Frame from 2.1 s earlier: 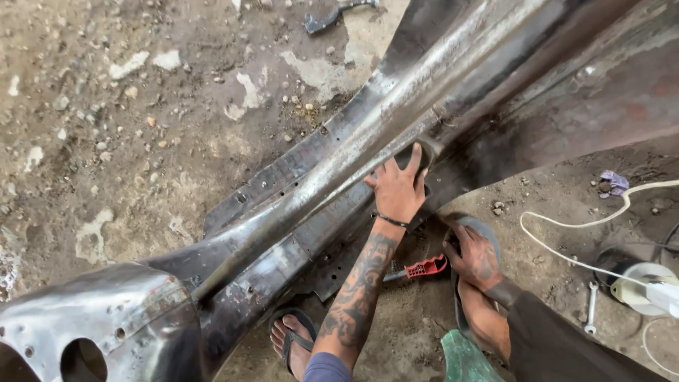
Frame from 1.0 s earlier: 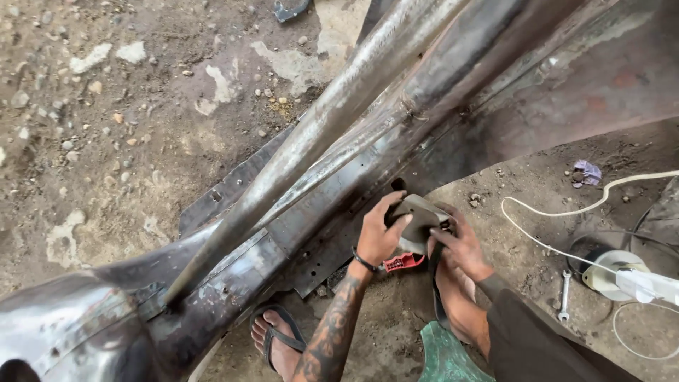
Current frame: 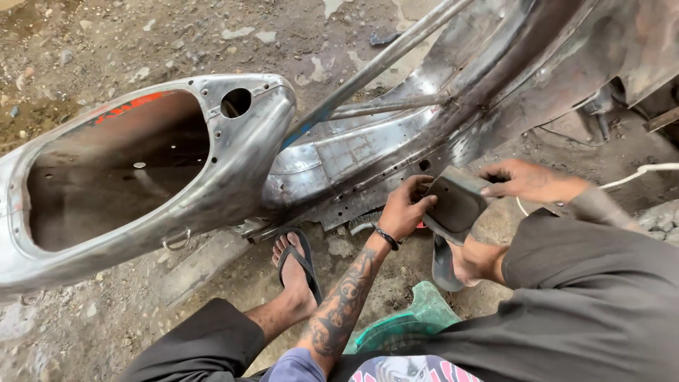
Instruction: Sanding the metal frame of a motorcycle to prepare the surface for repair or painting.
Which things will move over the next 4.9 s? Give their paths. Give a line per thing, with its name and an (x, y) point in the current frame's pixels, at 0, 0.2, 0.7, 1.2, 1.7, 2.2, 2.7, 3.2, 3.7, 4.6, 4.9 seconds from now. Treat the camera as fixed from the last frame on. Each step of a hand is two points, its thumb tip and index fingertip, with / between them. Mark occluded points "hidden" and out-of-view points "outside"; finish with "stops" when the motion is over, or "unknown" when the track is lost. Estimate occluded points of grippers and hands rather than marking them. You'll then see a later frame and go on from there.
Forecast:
grey sandpaper sheet: (458, 199) (476, 208) (474, 203) (505, 196) (557, 182) (495, 159) (419, 132) (417, 114) (420, 117) (411, 138) (408, 139)
dark rounded sanding pad: (453, 207) (471, 214) (468, 209) (429, 178) (352, 152) stops
left hand: (435, 198)/(434, 181) (449, 205)/(449, 191) (449, 195)/(448, 196) (414, 178)/(412, 178) (340, 148)/(337, 142) (441, 136)/(440, 132) (428, 150)/(428, 124) (437, 134)/(432, 110) (441, 139)/(430, 114) (442, 149)/(432, 118) (441, 149)/(431, 117)
right hand: (480, 196)/(470, 191) (497, 199)/(501, 202) (505, 187)/(516, 186) (545, 179)/(553, 186) (569, 151)/(583, 163) (505, 135)/(508, 146) (435, 128)/(434, 136) (433, 156)/(433, 158) (418, 175)/(425, 175) (417, 186)/(422, 175) (418, 181)/(424, 168)

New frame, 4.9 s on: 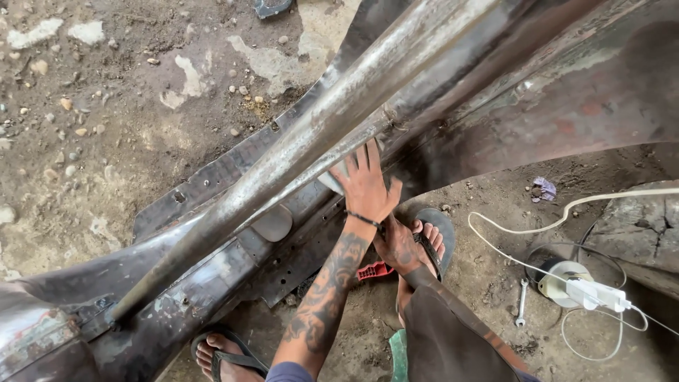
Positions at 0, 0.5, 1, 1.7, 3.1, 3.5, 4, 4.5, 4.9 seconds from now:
left hand: (391, 179)/(370, 136) (391, 174)/(370, 136) (389, 164)/(375, 144) (397, 173)/(375, 140) (393, 176)/(373, 136) (393, 169)/(372, 134) (397, 180)/(372, 134) stops
right hand: (371, 228)/(375, 204) (373, 226)/(376, 204) (376, 225)/(380, 207) (379, 232)/(382, 211) (382, 237)/(386, 229) (378, 233)/(382, 220) (386, 237)/(388, 230) (375, 234)/(382, 227) (379, 236)/(386, 230)

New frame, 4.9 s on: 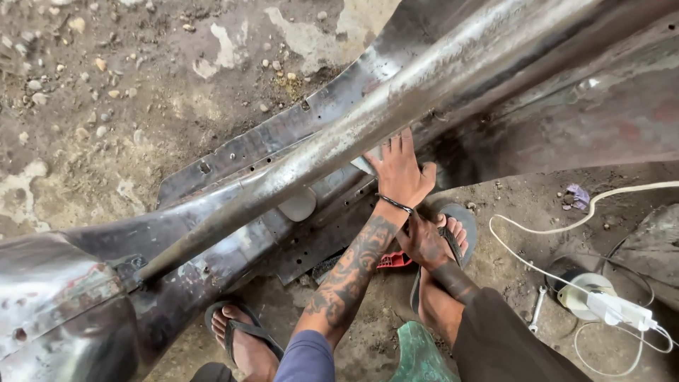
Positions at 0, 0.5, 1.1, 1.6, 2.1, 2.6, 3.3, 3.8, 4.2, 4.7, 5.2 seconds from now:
grey sandpaper sheet: (373, 158) (375, 162) (372, 164) (371, 150) (357, 123) (375, 132) (378, 128) (382, 129) (382, 154) (384, 120) (383, 109)
left hand: (426, 174)/(406, 130) (424, 175)/(406, 132) (425, 178)/(405, 131) (422, 171)/(405, 132) (404, 154)/(395, 167) (416, 172)/(407, 140) (430, 161)/(415, 129) (437, 158)/(419, 122) (435, 164)/(416, 119) (435, 155)/(419, 121) (435, 154)/(418, 123)
right hand: (398, 234)/(405, 229) (395, 232)/(404, 226) (399, 230)/(405, 224) (399, 230)/(403, 221) (396, 227)/(407, 197) (392, 234)/(398, 214) (397, 232)/(402, 215) (439, 227)/(441, 237) (424, 229)/(429, 236) (441, 245)/(448, 246) (406, 244)/(415, 239)

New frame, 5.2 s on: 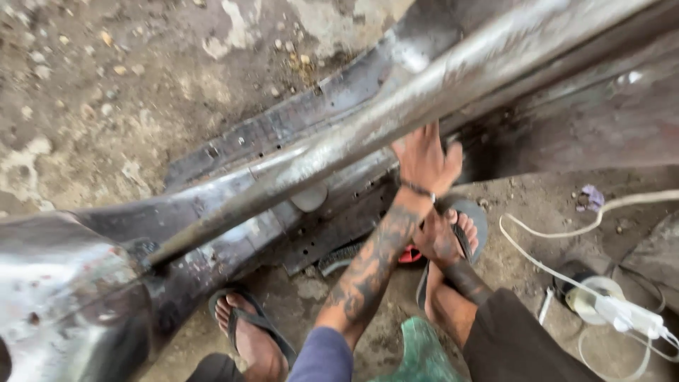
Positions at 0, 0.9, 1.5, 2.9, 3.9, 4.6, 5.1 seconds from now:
grey sandpaper sheet: (399, 101) (392, 123) (390, 118) (386, 121) (384, 124) (395, 141) (361, 155)
left hand: (453, 151)/(436, 117) (446, 170)/(432, 137) (450, 168)/(435, 143) (452, 173)/(437, 155) (437, 181)/(425, 150) (434, 159)/(423, 122) (378, 176)/(380, 175)
right hand: (415, 242)/(424, 237) (407, 230)/(415, 222) (416, 233)/(417, 226) (429, 247)/(436, 226) (419, 240)/(419, 204) (410, 232)/(416, 204) (452, 255)/(448, 237)

